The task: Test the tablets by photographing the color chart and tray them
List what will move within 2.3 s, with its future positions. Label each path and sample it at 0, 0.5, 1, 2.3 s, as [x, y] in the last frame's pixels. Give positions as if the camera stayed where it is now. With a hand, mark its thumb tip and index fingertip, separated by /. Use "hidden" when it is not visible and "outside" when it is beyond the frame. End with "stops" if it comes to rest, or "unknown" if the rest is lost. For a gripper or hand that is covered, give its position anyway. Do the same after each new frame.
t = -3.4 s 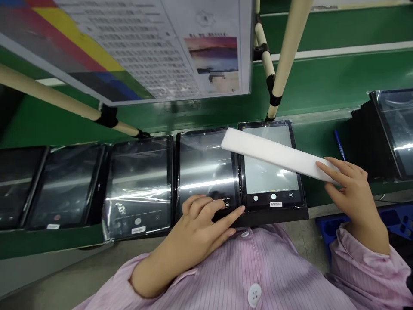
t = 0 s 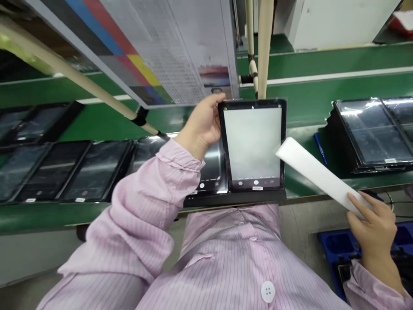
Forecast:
white foam strip: [323, 177] [321, 164] [320, 152] [275, 144]
black tablet in clear film: [253, 146] [259, 153] [229, 118] [147, 124]
left hand: [224, 93]/[225, 100] [229, 93]/[235, 103] outside/[124, 3] outside

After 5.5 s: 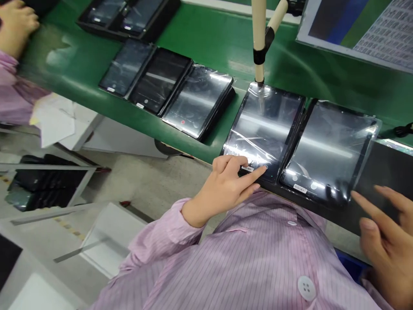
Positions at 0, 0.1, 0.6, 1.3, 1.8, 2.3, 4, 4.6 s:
black tablet in clear film: [265, 131] [265, 131] [265, 131] [360, 108] outside outside [260, 160] [260, 160]
black tablet in clear film: [330, 152] [330, 152] [330, 152] [330, 152] [330, 152] [330, 152] hidden [384, 162]
left hand: [257, 182]/[264, 170] [258, 183]/[264, 169] [223, 126]/[222, 119] [253, 157]/[257, 110] [326, 206]/[285, 118] [328, 202]/[285, 127] [235, 129]/[235, 115] [337, 184]/[331, 134]

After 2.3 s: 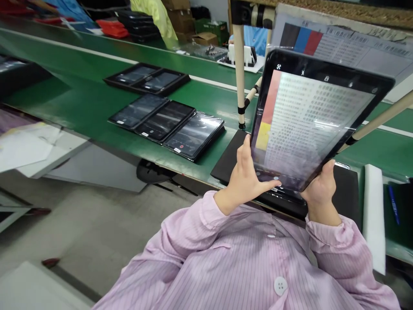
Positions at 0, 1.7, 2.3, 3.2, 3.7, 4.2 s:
black tablet in clear film: [310, 125] [238, 153] stops
black tablet in clear film: [284, 196] hidden [310, 161] [322, 126] [317, 119] [295, 149]
left hand: [283, 186]/[248, 136] [223, 149]/[223, 141] [276, 163]/[275, 145] [289, 188]/[255, 140] [285, 185]/[251, 138] [251, 154]/[250, 135]

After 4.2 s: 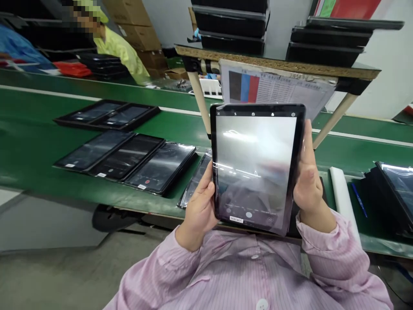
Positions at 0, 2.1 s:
black tablet in clear film: [256, 168] [270, 191]
left hand: [213, 182]/[212, 162] [218, 187]/[223, 180]

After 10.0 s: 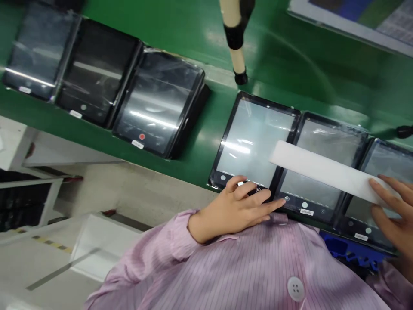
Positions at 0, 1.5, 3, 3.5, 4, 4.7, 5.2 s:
white foam strip: [336, 173] outside outside stops
black tablet in clear film: [253, 145] [253, 145] [253, 145] [255, 148] [407, 162] hidden hidden
left hand: [270, 210]/[282, 202] [349, 245]/[361, 239] [245, 194]/[248, 175] [223, 155]/[228, 140] unknown
right hand: [373, 198]/[373, 180] outside unknown

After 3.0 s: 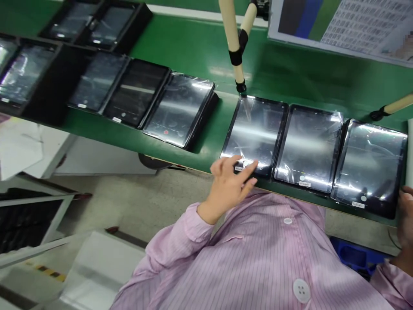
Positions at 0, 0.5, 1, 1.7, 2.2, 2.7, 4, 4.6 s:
black tablet in clear film: [254, 136] [254, 136] [331, 87] outside hidden hidden [249, 149] [249, 149]
black tablet in clear film: [310, 148] [310, 148] [310, 148] [310, 148] [310, 148] hidden [315, 153] outside
left hand: [249, 173]/[250, 157] [230, 134]/[232, 128] [227, 143]/[237, 99] [326, 181]/[277, 80] [330, 191]/[269, 84] [258, 136]/[252, 92] [269, 174]/[278, 180] [272, 167]/[279, 135]

